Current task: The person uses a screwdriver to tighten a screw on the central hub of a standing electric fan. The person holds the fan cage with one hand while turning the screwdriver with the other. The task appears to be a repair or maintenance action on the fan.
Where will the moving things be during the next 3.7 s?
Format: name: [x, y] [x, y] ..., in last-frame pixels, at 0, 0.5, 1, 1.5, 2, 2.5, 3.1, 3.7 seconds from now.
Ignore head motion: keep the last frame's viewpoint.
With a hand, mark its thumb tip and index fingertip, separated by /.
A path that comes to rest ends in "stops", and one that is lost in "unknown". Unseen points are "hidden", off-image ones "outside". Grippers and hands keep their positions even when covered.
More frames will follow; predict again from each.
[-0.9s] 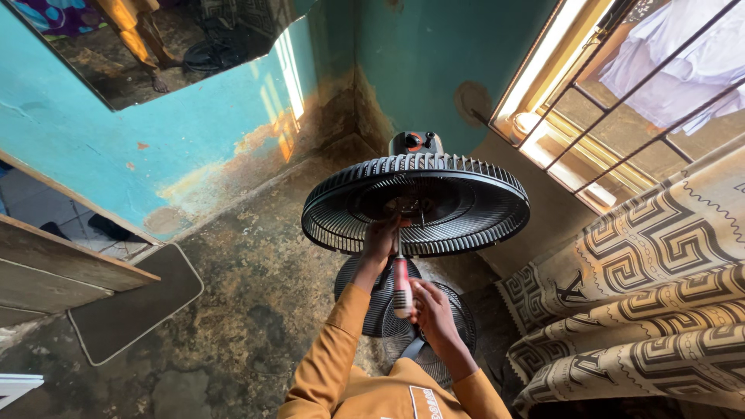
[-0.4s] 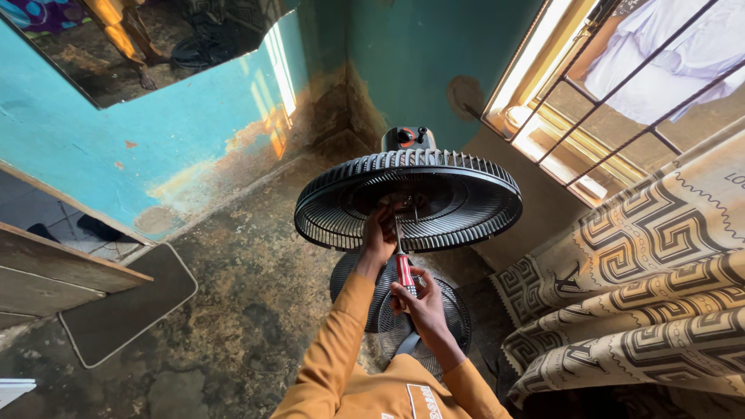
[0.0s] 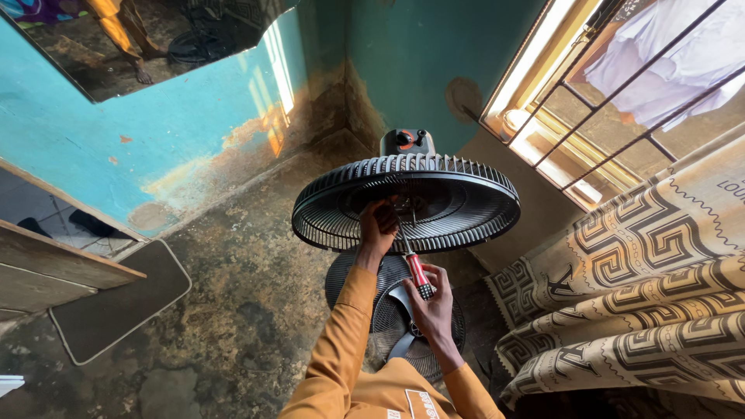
red and white handled screwdriver: [413, 262] [408, 264] [412, 265] [412, 264] [419, 273] [512, 272] [502, 177] hidden
black round rear fan cage: [406, 204] [406, 204] [406, 204] [406, 204] [406, 204] [406, 204] [414, 218] hidden
left hand: [383, 199]/[395, 199] [384, 199]/[395, 198] [383, 200]/[395, 198] [384, 200]/[397, 198] [389, 202]/[401, 203] [390, 203]/[388, 217] [368, 252]/[362, 269] [381, 358]/[355, 366]
right hand: [408, 280]/[423, 266] [408, 285]/[412, 272] [407, 281]/[410, 274] [420, 279]/[416, 275] [425, 289]/[424, 284] [474, 282]/[480, 287] [487, 177]/[495, 166] unknown

